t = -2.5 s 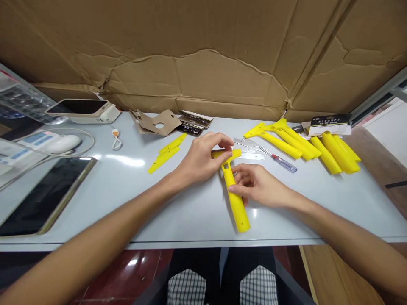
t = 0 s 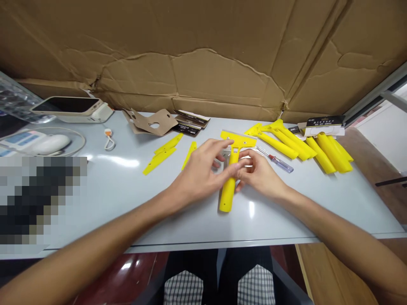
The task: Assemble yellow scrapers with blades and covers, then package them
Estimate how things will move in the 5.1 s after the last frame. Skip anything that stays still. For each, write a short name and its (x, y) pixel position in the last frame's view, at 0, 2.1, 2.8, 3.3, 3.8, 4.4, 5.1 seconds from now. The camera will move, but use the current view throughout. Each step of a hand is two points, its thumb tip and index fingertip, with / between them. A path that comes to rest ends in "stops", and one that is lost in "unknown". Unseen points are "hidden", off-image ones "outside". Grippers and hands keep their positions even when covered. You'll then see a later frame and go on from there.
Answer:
yellow scraper handle with blade: (231, 172) (202, 172) (214, 206) (214, 206) (213, 202) (214, 186) (213, 189)
yellow blade cover plate: (238, 140) (227, 137) (244, 171) (243, 172) (243, 167) (234, 152) (234, 155)
clear-handled screwdriver with red collar: (276, 160) (276, 160) hidden hidden hidden (272, 156) (259, 158)
small metal screw: hidden hidden (245, 168) (242, 173) (240, 167) (229, 151) (230, 153)
left hand: (236, 164)/(235, 145) (221, 149)/(219, 139) (241, 179)/(239, 175) (243, 182)/(239, 177) (238, 177)/(236, 171) (229, 166)/(230, 153) (229, 166)/(230, 154)

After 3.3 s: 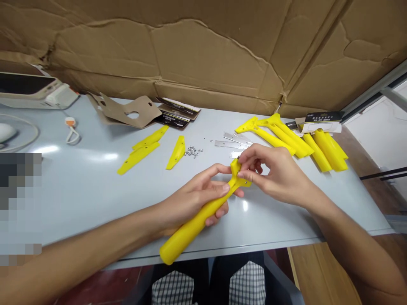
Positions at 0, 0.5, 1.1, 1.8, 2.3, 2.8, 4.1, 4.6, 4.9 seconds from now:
yellow scraper handle with blade: (203, 213) (202, 209) (204, 188) (202, 192) (202, 196) stops
yellow blade cover plate: (238, 173) (237, 168) (228, 150) (228, 152) (229, 156) stops
clear-handled screwdriver with red collar: hidden hidden (269, 154) (256, 157) (256, 158) (256, 159) (254, 152) stops
small metal screw: (237, 175) (234, 167) (222, 149) (223, 150) (224, 153) stops
left hand: (237, 185)/(233, 177) (232, 179)/(230, 172) (221, 166)/(223, 150) (221, 165)/(223, 151) (223, 167)/(223, 156) (225, 168)/(222, 157) stops
right hand: (240, 172)/(240, 167) (234, 164)/(245, 166) (272, 160)/(270, 158) (256, 161)/(250, 160) (256, 163)/(250, 161) (256, 163)/(249, 162) (259, 156)/(256, 151) (259, 156)/(257, 150) (259, 155)/(256, 144)

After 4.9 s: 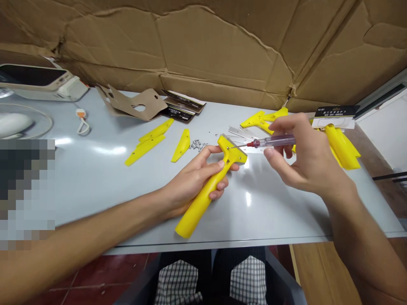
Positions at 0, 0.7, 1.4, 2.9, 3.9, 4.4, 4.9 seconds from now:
right hand: (266, 149)/(264, 137) (269, 152)/(268, 148) (269, 150)/(265, 146) (264, 144)/(274, 145) (265, 149)/(268, 142) (263, 146)/(266, 144) (266, 151)/(265, 144)

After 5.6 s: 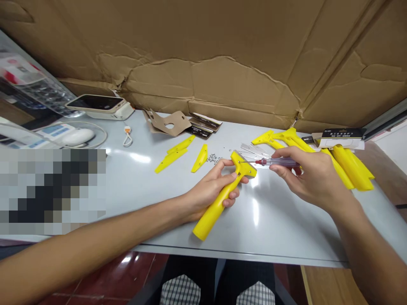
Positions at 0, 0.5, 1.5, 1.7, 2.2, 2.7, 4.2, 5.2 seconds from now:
yellow scraper handle with blade: (221, 197) (222, 196) (221, 198) (221, 198) (221, 197) (222, 197) (223, 197) (219, 186)
yellow blade cover plate: (244, 165) (243, 164) (245, 167) (245, 167) (244, 166) (243, 165) (243, 164) (229, 152)
small metal screw: (240, 163) (239, 162) (241, 163) (242, 164) (240, 163) (240, 163) (240, 162) (220, 151)
left hand: (242, 173)/(236, 167) (241, 173)/(236, 166) (243, 174)/(238, 167) (244, 174)/(237, 168) (244, 174)/(237, 167) (243, 173)/(236, 166) (244, 173)/(237, 167) (228, 162)/(227, 158)
right hand: (272, 166)/(272, 162) (272, 165)/(272, 161) (270, 168)/(272, 165) (271, 166)/(273, 166) (271, 166)/(274, 164) (268, 170)/(263, 168) (268, 168)/(263, 169) (273, 156)/(265, 155)

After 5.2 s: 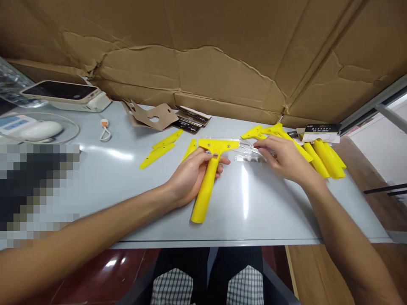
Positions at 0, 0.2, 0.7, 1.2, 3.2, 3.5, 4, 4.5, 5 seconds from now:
yellow scraper handle with blade: (209, 180) (206, 176) (202, 177) (217, 175) (244, 172) (249, 165) (249, 156) (255, 142) (258, 139)
yellow blade cover plate: (218, 146) (216, 142) (216, 140) (215, 142) (227, 147) (239, 136) (264, 126) (279, 122) (284, 121)
clear-handled screwdriver with red collar: (257, 150) (254, 151) (256, 155) (253, 158) (256, 161) stops
folded cardboard packaging card with black and white print: (194, 115) (194, 115) (194, 115) (194, 115) (200, 109) (203, 115) (220, 149) (229, 154) (241, 158)
left hand: (217, 156)/(216, 152) (215, 151)/(213, 152) (213, 141)/(213, 149) (221, 147)/(217, 151) (193, 101)/(203, 99) (194, 120)/(206, 114) (224, 160)/(212, 151) (228, 153)/(228, 154) (229, 153)/(228, 140)
right hand: (260, 149)/(252, 148) (257, 153)/(251, 154) (258, 159)/(253, 159) (253, 154)/(253, 155) (236, 169)/(241, 169) (244, 158)/(245, 160) (254, 149)/(253, 148) (259, 137)/(265, 139) (263, 134)/(270, 138)

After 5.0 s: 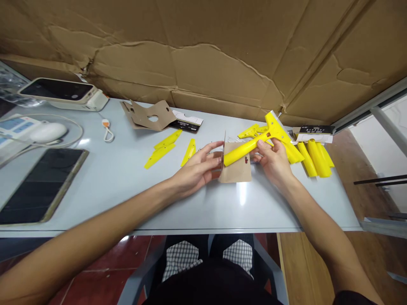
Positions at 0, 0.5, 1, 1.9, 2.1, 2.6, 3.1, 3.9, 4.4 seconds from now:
yellow scraper handle with blade: (252, 145) (250, 149) (249, 148) (218, 166) (221, 167) (218, 178) (224, 189) (227, 185) (227, 185)
yellow blade cover plate: (277, 128) (268, 131) (270, 132) (227, 120) (220, 126) hidden hidden hidden hidden
clear-handled screwdriver with red collar: (250, 162) (250, 162) (250, 162) (250, 162) (250, 162) (250, 162) (250, 162) (255, 157) (259, 162)
folded cardboard packaging card with black and white print: (236, 162) (232, 169) (228, 161) (221, 151) (220, 152) (210, 142) (220, 161) (224, 158) (224, 158)
left hand: (225, 158)/(225, 143) (232, 175)/(218, 159) (229, 168)/(213, 149) (222, 153)/(216, 143) (226, 159)/(213, 145) (213, 140)/(198, 128) (222, 158)/(222, 151) (213, 156)/(221, 151) (198, 195)/(199, 175)
right hand: (257, 141)/(264, 141) (248, 151)/(250, 149) (251, 148)/(255, 149) (235, 175)/(220, 166) (216, 186)/(216, 169) (212, 208)/(219, 195) (232, 203)/(228, 191) (258, 161)/(256, 150) (239, 197)/(244, 173)

